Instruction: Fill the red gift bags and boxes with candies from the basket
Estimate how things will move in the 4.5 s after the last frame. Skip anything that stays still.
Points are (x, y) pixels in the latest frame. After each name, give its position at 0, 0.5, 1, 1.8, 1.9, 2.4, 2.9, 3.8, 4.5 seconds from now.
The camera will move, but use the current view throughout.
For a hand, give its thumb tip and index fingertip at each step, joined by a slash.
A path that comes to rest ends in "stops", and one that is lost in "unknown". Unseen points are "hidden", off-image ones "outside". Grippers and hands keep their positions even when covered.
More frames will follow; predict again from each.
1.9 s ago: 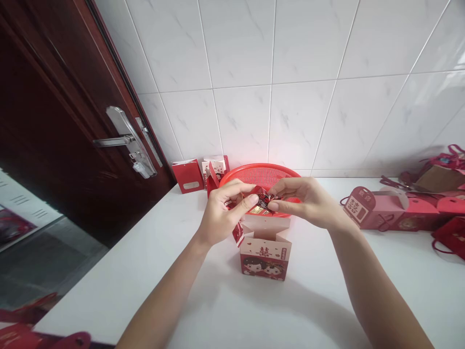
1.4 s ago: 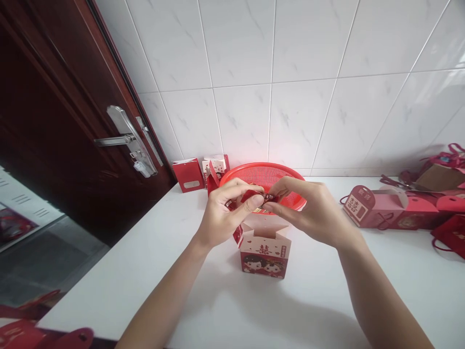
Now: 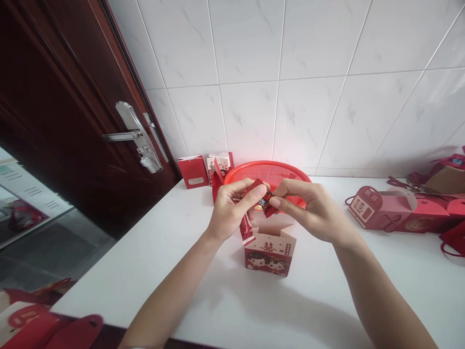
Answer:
small dark red wrapped candy: (266, 201) (267, 206) (274, 188) (279, 196) (278, 198) (276, 202) (276, 200) (276, 193) (275, 191)
long red wrapped candy bar: (246, 228) (245, 233) (246, 237) (251, 240) (252, 242) (252, 244) (247, 238) (247, 237) (253, 245)
left hand: (268, 186)/(267, 195) (272, 188)/(267, 204) (280, 203)/(269, 217) (286, 209)/(260, 219) (287, 205)/(258, 218) (280, 206)/(250, 223) (280, 202)/(253, 218) (277, 200)/(258, 218) (288, 210)/(273, 222)
right hand: (268, 198)/(273, 211) (266, 208)/(282, 220) (275, 196)/(284, 208) (275, 180)/(292, 199) (274, 182)/(292, 201) (273, 186)/(278, 203) (272, 183)/(280, 200) (280, 177)/(279, 195) (277, 177)/(291, 195)

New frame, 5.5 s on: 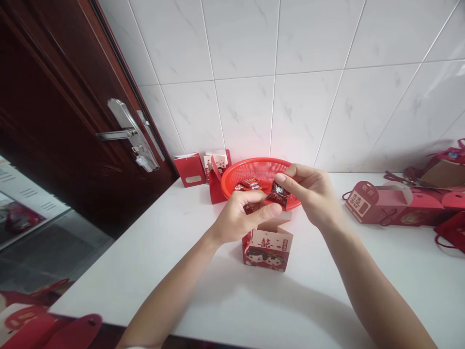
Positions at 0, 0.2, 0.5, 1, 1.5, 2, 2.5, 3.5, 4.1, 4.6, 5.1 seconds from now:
red and cream gift box with cartoon couple: (267, 246) (267, 246) (267, 246) (268, 245) (274, 248) (275, 252) (281, 259) (281, 257) (283, 265) (277, 261) (283, 251)
small dark red wrapped candy: (279, 192) (280, 194) (275, 199) (276, 202) (290, 192) (281, 227) (286, 247) (286, 249) (291, 262) (281, 251) (284, 233)
long red wrapped candy bar: (247, 238) (246, 240) (218, 237) (218, 244) (223, 245) (222, 255) hidden hidden hidden hidden (241, 266)
left hand: (284, 207)/(263, 222) (279, 207)/(259, 225) (259, 219)/(258, 222) (259, 230)/(261, 223) (266, 236)/(267, 220) (266, 256)/(276, 231) (270, 274)/(282, 252) (272, 270)/(270, 255) (270, 286)/(252, 281) (262, 254)/(251, 273) (262, 237)/(279, 245)
right hand: (274, 174)/(285, 192) (274, 174)/(286, 193) (268, 184)/(276, 198) (274, 192)/(279, 200) (293, 184)/(294, 187) (288, 223)/(283, 227) (301, 236)/(294, 251) (291, 244)/(291, 253) (292, 260)/(299, 276) (293, 246)/(296, 266) (297, 226)/(286, 238)

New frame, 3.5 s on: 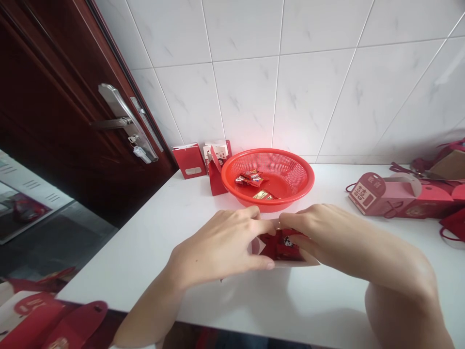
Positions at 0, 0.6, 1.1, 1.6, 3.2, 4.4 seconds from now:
red and cream gift box with cartoon couple: (283, 250) (285, 258) (279, 254) (285, 245) (310, 224) (305, 232)
small dark red wrapped candy: (288, 241) (294, 255) (283, 244) (287, 226) (320, 215) (323, 194)
long red wrapped candy bar: hidden hidden hidden (242, 258) hidden (255, 256)
left hand: (274, 262)/(272, 248) (271, 279)/(254, 273) (263, 247)/(252, 265) (264, 230)/(281, 238) (278, 213)/(300, 218) (275, 224)/(271, 231)
right hand: (294, 237)/(294, 246) (295, 253)/(302, 269) (296, 239)/(299, 259) (301, 218)/(289, 231) (336, 203)/(338, 222) (338, 182)/(342, 198)

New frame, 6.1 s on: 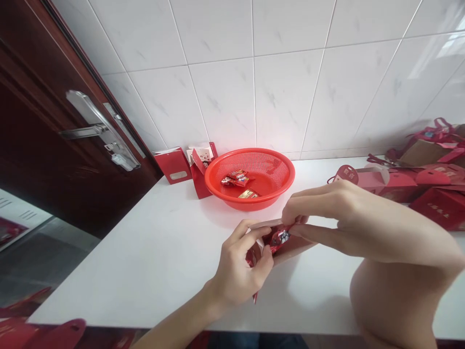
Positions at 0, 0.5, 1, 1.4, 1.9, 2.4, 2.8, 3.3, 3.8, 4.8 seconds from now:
red and cream gift box with cartoon couple: (278, 247) (268, 240) (259, 236) (263, 243) (264, 243) (262, 242) (254, 239) (251, 237) (251, 249) (264, 229)
small dark red wrapped candy: (281, 236) (275, 230) (260, 232) (263, 234) hidden hidden hidden hidden hidden hidden
long red wrapped candy bar: (253, 264) (243, 260) (237, 258) (238, 266) (232, 267) (230, 262) (225, 258) (222, 261) (214, 266) (223, 249)
left hand: (267, 245)/(276, 232) (258, 239)/(266, 226) (250, 238)/(260, 221) (252, 246)/(261, 230) (247, 248)/(256, 235) (246, 245)/(254, 233) (239, 241)/(246, 230) (237, 243)/(243, 232) (228, 235)/(228, 214) (232, 209)/(237, 217)
right hand: (292, 223)/(292, 238) (287, 219)/(284, 235) (284, 222)/(277, 233) (296, 225)/(295, 241) (304, 247)/(280, 234) (298, 247)/(269, 227) (288, 235)/(263, 215) (273, 231)/(258, 220) unknown

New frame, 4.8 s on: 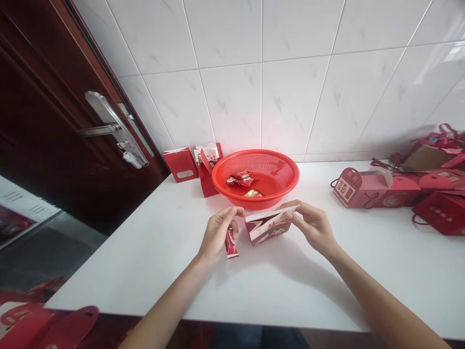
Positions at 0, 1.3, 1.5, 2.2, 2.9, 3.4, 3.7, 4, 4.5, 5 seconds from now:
long red wrapped candy bar: (231, 243) (236, 236) (238, 237) (236, 241) (237, 243) (240, 245) (239, 244) (240, 243) (241, 245) (243, 247)
left hand: (240, 206)/(244, 214) (242, 212)/(246, 214) (243, 214)/(248, 216) (245, 220)/(246, 219) (249, 224)/(249, 225) (252, 227)/(253, 229) stops

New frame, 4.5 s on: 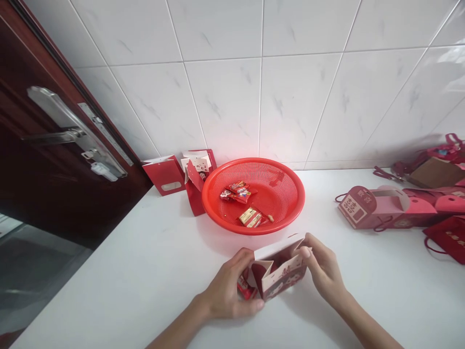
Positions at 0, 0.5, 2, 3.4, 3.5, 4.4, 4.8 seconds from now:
red and cream gift box with cartoon couple: (280, 269) (279, 266) (283, 259) (275, 292) (275, 294) (281, 318) (282, 320)
long red wrapped candy bar: (240, 288) (243, 293) (238, 277) (239, 273) hidden hidden hidden
right hand: (302, 245)/(298, 259) (294, 255)/(290, 253) (296, 244)/(291, 241) (284, 257)/(279, 256) (283, 257)/(279, 256) (282, 264)/(278, 260) (282, 264)/(276, 257)

